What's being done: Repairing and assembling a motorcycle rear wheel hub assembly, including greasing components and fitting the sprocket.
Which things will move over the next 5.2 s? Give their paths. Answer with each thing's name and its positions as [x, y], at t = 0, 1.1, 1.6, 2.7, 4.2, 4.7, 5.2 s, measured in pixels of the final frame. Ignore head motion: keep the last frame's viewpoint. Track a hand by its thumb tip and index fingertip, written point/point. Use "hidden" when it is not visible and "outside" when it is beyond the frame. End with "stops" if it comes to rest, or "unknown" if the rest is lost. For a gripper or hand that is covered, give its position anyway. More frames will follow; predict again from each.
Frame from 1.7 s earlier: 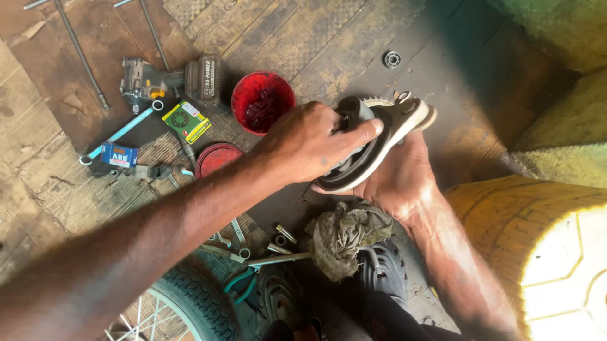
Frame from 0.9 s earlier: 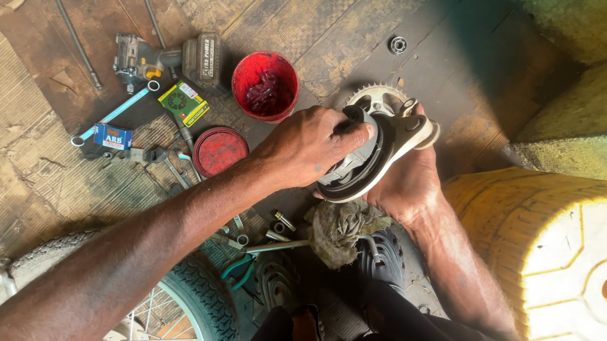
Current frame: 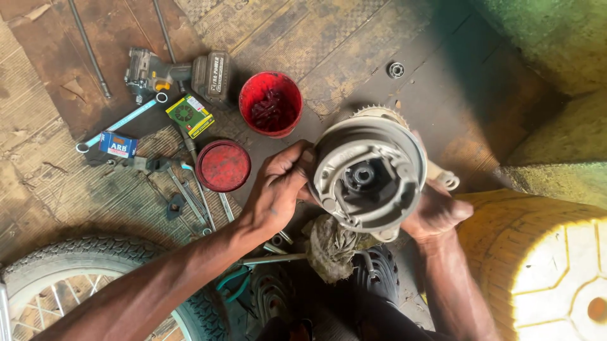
silver drum brake plate with shoes: [368, 175] [346, 187] [339, 189] [326, 179] [337, 180] [358, 177] [356, 178]
left hand: [311, 153]/[329, 166] [300, 148]/[312, 164] [296, 146]/[304, 158] [283, 130]/[296, 146] [305, 131]/[296, 151] [338, 248]/[347, 137] [340, 236]/[359, 141]
right hand: [463, 207]/[403, 140] [397, 163]/[374, 179] [396, 174]/[369, 179] [385, 172]/[361, 158] [401, 163]/[361, 156] [405, 171]/[367, 165] [406, 169]/[367, 173]

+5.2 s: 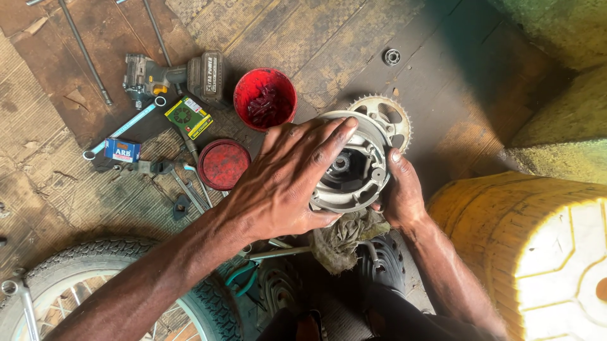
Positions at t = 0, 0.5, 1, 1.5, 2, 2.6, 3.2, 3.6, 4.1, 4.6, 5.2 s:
silver drum brake plate with shoes: [349, 163] [350, 163] [349, 159] [361, 146] [367, 146] [345, 160] [332, 186] [343, 190] [343, 177] [319, 187] [323, 200]
dirty rag: [341, 241] [341, 241] [341, 241] [357, 220] [305, 298] [170, 318] stops
knife with yellowish handle: [223, 246] [223, 246] [223, 246] [223, 246] [223, 246] hidden hidden [251, 189] [248, 176] [288, 185] [291, 195]
metal spacer tube: hidden hidden hidden [290, 171] [290, 171] [290, 171] [290, 171] [290, 171] [239, 156] [257, 140] [257, 140]
left hand: [334, 221]/[345, 122] [334, 224]/[346, 121] [337, 221]/[339, 120] [355, 271]/[358, 231] [286, 299]/[300, 288] [214, 241]/[218, 227] [233, 254]/[233, 250] [264, 194]/[255, 183] [256, 183]/[256, 163] [306, 181]/[310, 187] [308, 191]/[313, 182]
right hand: [399, 152]/[362, 159] [398, 152]/[362, 158] [394, 145]/[364, 147] [409, 137]/[377, 142] [415, 141]/[383, 143] [383, 153]/[372, 165] [358, 178]/[357, 181] [365, 186]/[364, 186] [355, 191]/[361, 180] [324, 219]/[346, 191] [313, 231]/[347, 169]

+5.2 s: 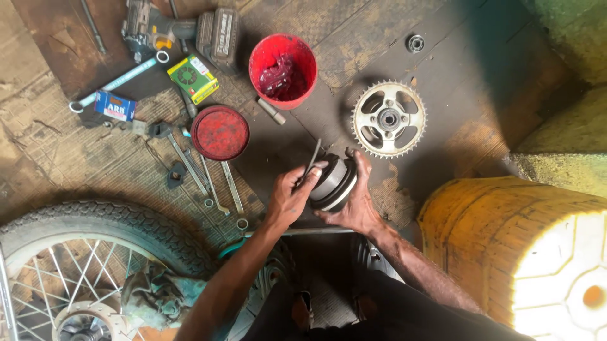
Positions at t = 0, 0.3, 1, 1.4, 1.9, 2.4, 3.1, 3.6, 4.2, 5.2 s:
silver drum brake plate with shoes: [332, 183] [328, 164] [321, 167] [326, 169] [322, 168] [325, 164] [321, 177] stops
knife with yellowish handle: [304, 174] [293, 175] [291, 169] [281, 167] [276, 189] [277, 181] [271, 175] [270, 194] [273, 198] [275, 203]
left hand: [318, 172]/[324, 164] [304, 161]/[314, 161] [291, 175]/[295, 151] [305, 160]/[311, 135] [295, 177]/[302, 157] [299, 171]/[308, 148] [288, 162]/[291, 146] [300, 174]/[303, 160] [295, 185]/[303, 166] [291, 192]/[298, 173]
right hand: [316, 215]/[362, 154] [316, 196]/[348, 130] [316, 199]/[335, 130] [316, 199]/[332, 133] [315, 197]/[329, 133] [316, 198]/[334, 131] [318, 214]/[324, 146] [314, 209]/[323, 143] [319, 210]/[325, 142] [316, 213]/[322, 145]

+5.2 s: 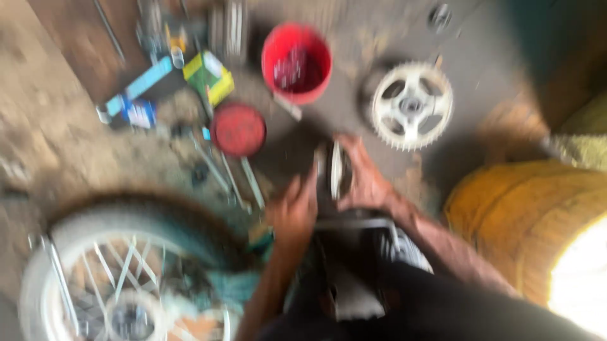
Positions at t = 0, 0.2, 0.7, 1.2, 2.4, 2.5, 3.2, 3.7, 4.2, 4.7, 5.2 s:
silver drum brake plate with shoes: [334, 170] [334, 168] [337, 172] [337, 175] [337, 171] [336, 177] [334, 181] [333, 181] [333, 179] [356, 177] [354, 180]
knife with yellowish handle: [292, 199] [289, 185] [290, 187] [287, 187] [293, 191] [300, 216] [300, 211] [294, 206] [311, 226] [309, 226] [316, 221]
left hand: [308, 188]/[313, 169] [312, 169]/[316, 150] [312, 173]/[319, 149] [315, 164]/[318, 148] [317, 174]/[318, 157] [316, 200]/[318, 188] [312, 196]/[313, 183] [304, 191]/[305, 177] [302, 201]/[308, 196] [307, 200]/[322, 187] [314, 212]/[324, 205]
right hand: [334, 208]/[337, 139] [335, 209]/[337, 139] [334, 205]/[338, 137] [334, 205]/[338, 137] [334, 211]/[338, 142] [335, 210]/[339, 142] [334, 211]/[337, 143] [334, 212]/[333, 145] [336, 212]/[337, 141] [353, 206]/[365, 140] [349, 206]/[366, 140]

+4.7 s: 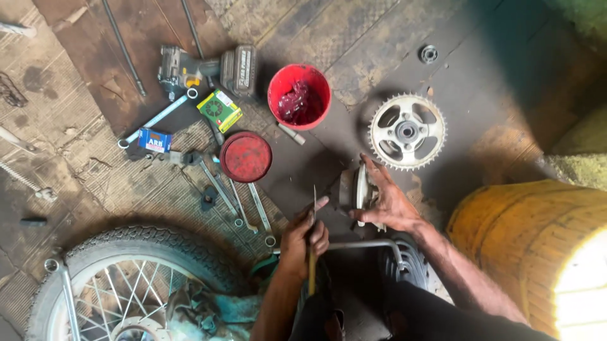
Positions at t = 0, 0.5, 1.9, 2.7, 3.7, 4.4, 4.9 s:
silver drum brake plate with shoes: [357, 191] [356, 194] [353, 193] [355, 183] [358, 191] [361, 177] [354, 201]
knife with yellowish handle: [313, 239] [320, 234] [327, 198] [328, 193] [329, 208] [335, 191] [327, 204]
left hand: [310, 213]/[325, 201] [317, 225]/[327, 218] [330, 208]/[335, 179] [329, 197]/[334, 172] [332, 211]/[333, 189] [337, 195]/[339, 169] [330, 207]/[326, 189]
right hand: [355, 219]/[365, 156] [351, 219]/[365, 155] [342, 226]/[365, 163] [344, 215]/[369, 155] [348, 207]/[374, 148] [362, 195]/[377, 155] [348, 207]/[365, 169]

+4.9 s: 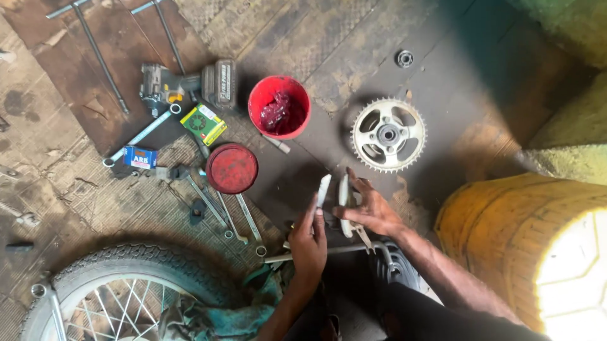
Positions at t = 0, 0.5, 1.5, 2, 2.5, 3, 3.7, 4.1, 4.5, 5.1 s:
silver drum brake plate with shoes: [343, 205] [327, 191] [327, 191] [328, 188] stops
knife with yellowish handle: [316, 208] [303, 199] [312, 212] [314, 212] [304, 194] [302, 202] [306, 196] [311, 205] [310, 201] [307, 195]
left hand: [318, 212]/[314, 194] [306, 200]/[300, 181] [317, 214]/[308, 192] [323, 215]/[312, 194] [309, 194]/[304, 174] [305, 199]/[302, 186] [309, 194]/[308, 180] [314, 205]/[310, 190] [313, 197]/[309, 184] [310, 187]/[312, 177]
right hand: [337, 211]/[353, 172] [327, 220]/[336, 177] [328, 219]/[333, 174] [329, 218]/[333, 172] [327, 220]/[334, 173] [327, 219]/[335, 173] [327, 219]/[333, 173] [326, 214]/[335, 168] stops

